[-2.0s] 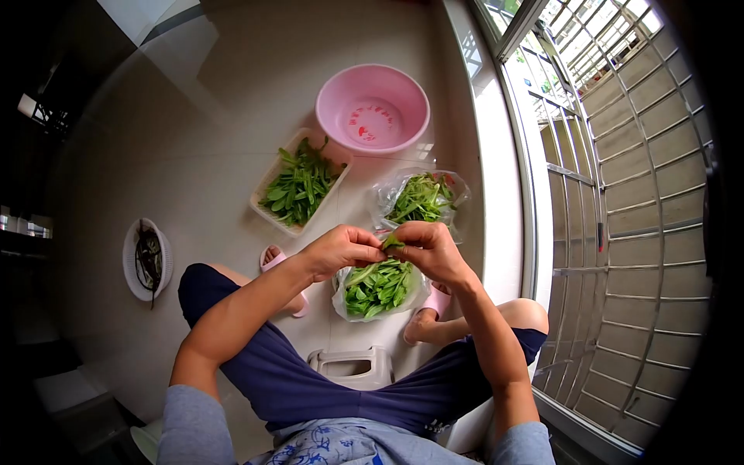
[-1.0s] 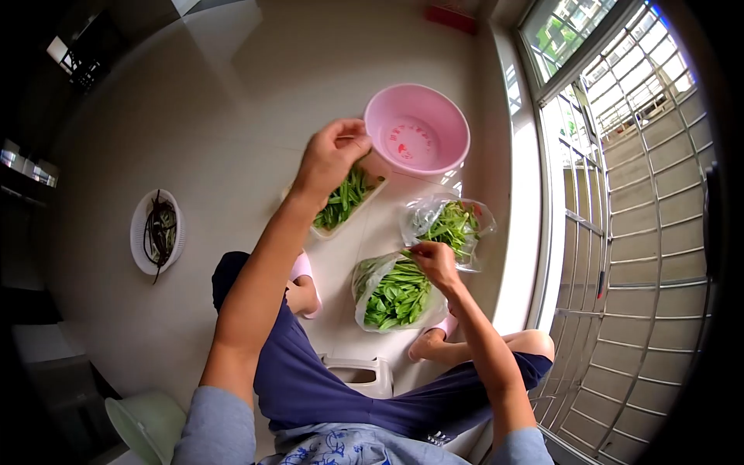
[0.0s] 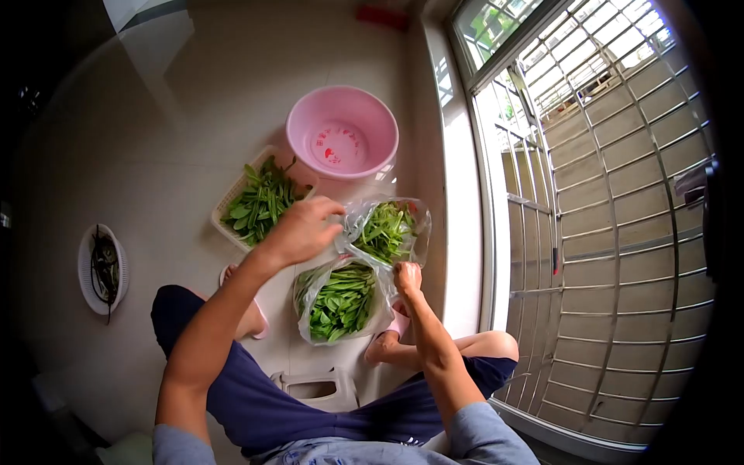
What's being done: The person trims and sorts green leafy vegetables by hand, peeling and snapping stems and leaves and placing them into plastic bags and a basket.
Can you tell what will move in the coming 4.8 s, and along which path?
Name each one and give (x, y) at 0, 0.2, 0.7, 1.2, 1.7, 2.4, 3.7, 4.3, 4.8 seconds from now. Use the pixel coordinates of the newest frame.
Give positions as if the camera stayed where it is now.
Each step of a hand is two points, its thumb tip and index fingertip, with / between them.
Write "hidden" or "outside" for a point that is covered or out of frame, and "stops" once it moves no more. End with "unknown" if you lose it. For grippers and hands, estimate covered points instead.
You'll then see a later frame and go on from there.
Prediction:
leafy stalk with long green leaves: hidden hidden hidden hidden (363, 306) (370, 321) (363, 339) (361, 328) (361, 316)
left hand: (334, 225)/(339, 210) (355, 261)/(367, 250) (351, 256)/(355, 242) (308, 263)/(309, 248) (334, 295)/(342, 272) (370, 326)/(374, 312) (375, 321)/(376, 311) (370, 307)/(373, 300) (369, 294)/(367, 285)
right hand: (397, 271)/(395, 272) (398, 271)/(395, 272) (379, 268)/(372, 263) (366, 288)/(363, 283) (375, 304)/(377, 307) (393, 300)/(379, 317) (410, 294)/(404, 291) (419, 266)/(416, 260) (379, 310)/(373, 303)

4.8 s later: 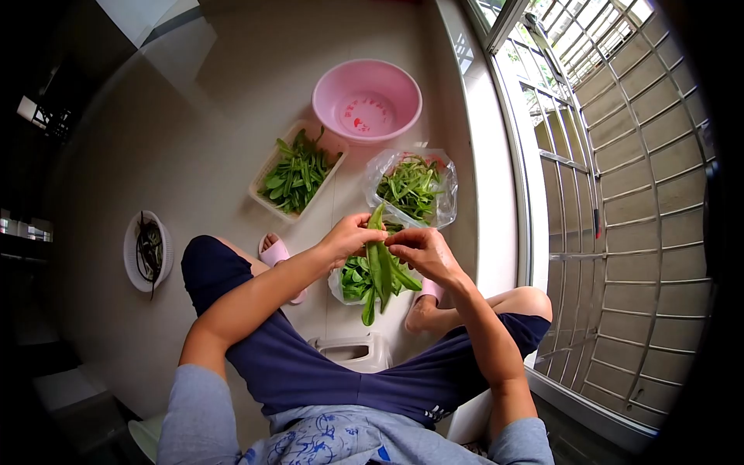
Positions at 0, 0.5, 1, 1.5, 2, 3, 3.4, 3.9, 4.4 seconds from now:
leafy stalk with long green leaves: (379, 258) (381, 263) (378, 260) (367, 255) (371, 258) (346, 266) (332, 254) (353, 259) (372, 255)
left hand: (386, 234)/(386, 228) (388, 232)/(384, 234) (377, 226)/(379, 227) (372, 218)/(373, 223) (378, 225)/(379, 226) (354, 238)/(351, 231) (342, 227)/(338, 222) (372, 237)/(367, 228) (379, 221)/(378, 219)
right hand: (394, 249)/(391, 243) (385, 255)/(390, 259) (399, 246)/(397, 248) (407, 245)/(405, 250) (391, 254)/(389, 260) (361, 166)/(363, 154) (337, 201)/(349, 197) (393, 210)/(395, 206) (424, 185)/(422, 186)

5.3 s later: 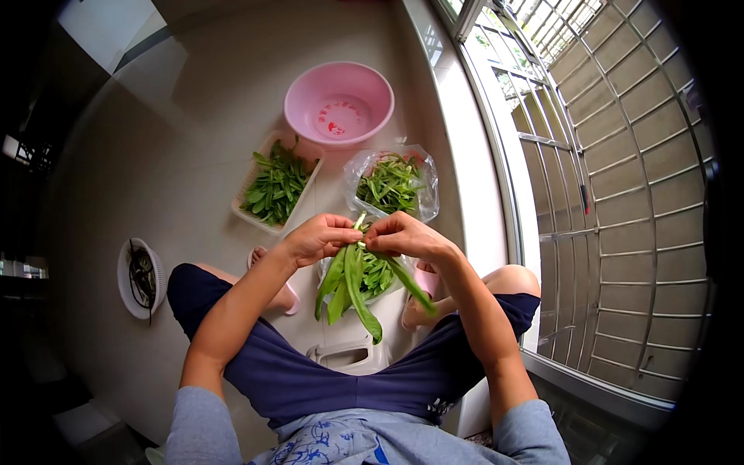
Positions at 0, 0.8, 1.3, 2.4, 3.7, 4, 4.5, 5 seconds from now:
leafy stalk with long green leaves: (351, 267) (348, 269) (345, 267) (354, 250) (331, 272) (347, 265) (340, 261) (344, 258)
long green leaf: hidden hidden hidden hidden (388, 280) (372, 269) (381, 280) (411, 241)
left hand: (355, 234)/(357, 233) (350, 231)/(356, 230) (343, 229)/(352, 227) (351, 217)/(352, 212) (345, 228)/(343, 229) (348, 227)/(350, 225) (359, 233)/(358, 231) (365, 210)/(366, 211)
right hand: (370, 244)/(372, 253) (365, 241)/(363, 250) (360, 241)/(357, 250) (372, 217)/(373, 215) (370, 225)/(367, 232) (368, 223)/(367, 229) (366, 233)/(365, 239) (418, 189)/(413, 192)

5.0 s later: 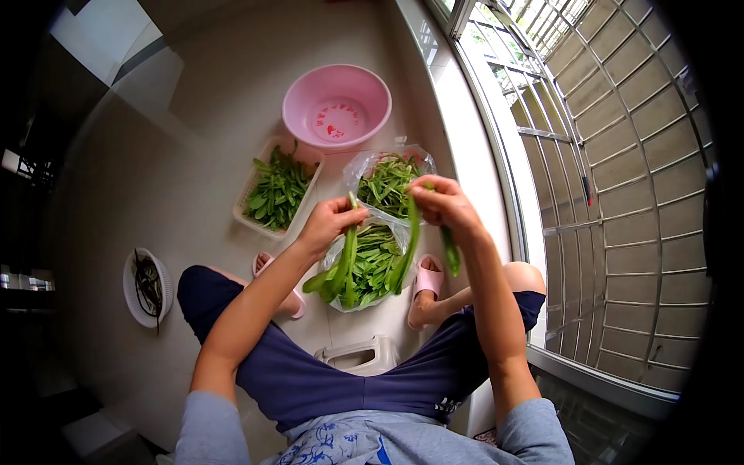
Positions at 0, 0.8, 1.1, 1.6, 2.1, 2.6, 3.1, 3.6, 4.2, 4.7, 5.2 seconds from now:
leafy stalk with long green leaves: (345, 260) (386, 247) (370, 248) (364, 251) (363, 257) (373, 249) (367, 261) (362, 257) (368, 247) (340, 243) (265, 252)
long green leaf: (410, 242) (442, 214) (429, 199) (402, 213) (404, 202) (378, 201) (364, 215) (370, 217) (386, 196) (403, 184) (336, 173)
left hand: (364, 212)/(366, 213) (424, 228)/(426, 226) (411, 226)/(407, 226) (392, 222)/(388, 223) (374, 212)/(380, 219) (352, 211)/(360, 209) (360, 219)/(362, 220) (358, 214)/(363, 217) (357, 210)/(359, 208) (323, 204)/(325, 205) (244, 209)/(250, 211)
right hand: (415, 190)/(411, 193) (462, 177)/(457, 180) (454, 175)/(448, 172) (407, 212)/(403, 214) (409, 202)/(410, 209) (391, 225)/(389, 217) (370, 231)/(370, 233) (375, 238)/(375, 235) (387, 216)/(385, 222) (396, 199)/(400, 202) (331, 173)/(328, 177)

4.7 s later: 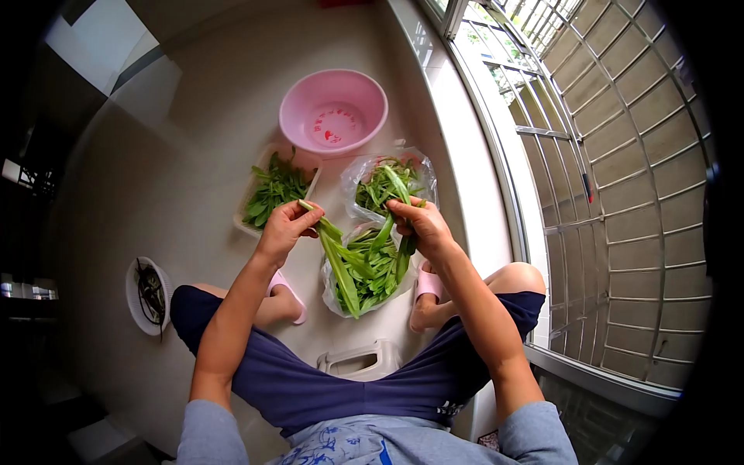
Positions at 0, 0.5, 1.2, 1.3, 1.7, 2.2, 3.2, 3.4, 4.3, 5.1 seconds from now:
leafy stalk with long green leaves: (337, 250) (263, 260) (275, 243) (294, 249) (351, 242) (375, 239) (439, 226) (429, 220) (330, 230) hidden
long green leaf: (399, 188) (332, 179) hidden hidden hidden hidden hidden hidden hidden hidden
left hand: (319, 211)/(321, 212) (240, 218)/(246, 220) (260, 208)/(256, 218) (279, 207)/(273, 216) (331, 202)/(327, 208) (354, 191)/(345, 197) (388, 180)/(377, 173) (390, 177)/(385, 172) (181, 169)/(192, 166) (194, 166)/(204, 160)
right hand: (392, 204)/(396, 207) (328, 179)/(324, 183) (272, 245)/(278, 234) (285, 239)/(291, 231) (343, 220)/(342, 228) (368, 212)/(363, 218) (445, 173)/(435, 172) (439, 177)/(428, 176) (329, 196)/(326, 190) (373, 245)/(369, 240)

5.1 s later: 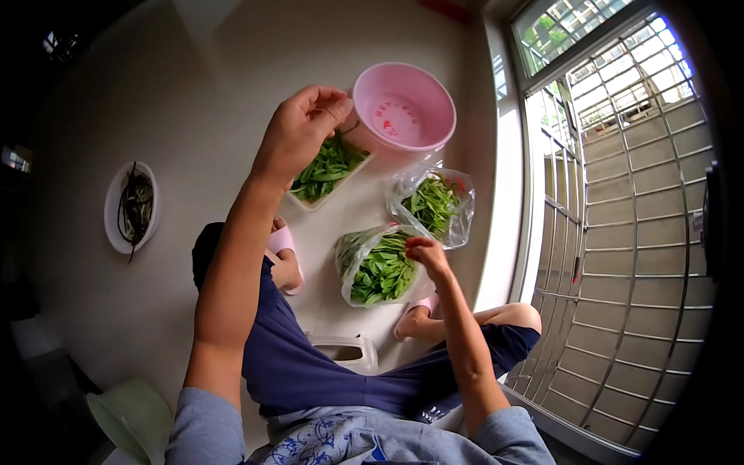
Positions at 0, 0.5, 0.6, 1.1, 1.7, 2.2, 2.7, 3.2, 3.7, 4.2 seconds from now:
narrow green leaf sprig: hidden hidden hidden hidden (435, 237) (448, 229) (454, 237) (487, 238) (479, 240) (446, 251)
left hand: (347, 102)/(350, 102) (387, 135)/(377, 124) (384, 139)/(374, 127) (392, 151)/(382, 138) (420, 247)/(413, 237) (426, 256)/(428, 248) (423, 263)/(426, 258) (461, 223)/(457, 211) (478, 240)/(480, 233) (445, 240)/(451, 237)
right hand: (411, 248)/(407, 242) (399, 254)/(396, 242) (396, 249)/(392, 237) (395, 266)/(395, 265) (437, 261)/(426, 258) (452, 248)/(439, 237) (457, 246)/(455, 249) (489, 252)/(493, 253) (478, 255)/(482, 259) (445, 265)/(444, 265)

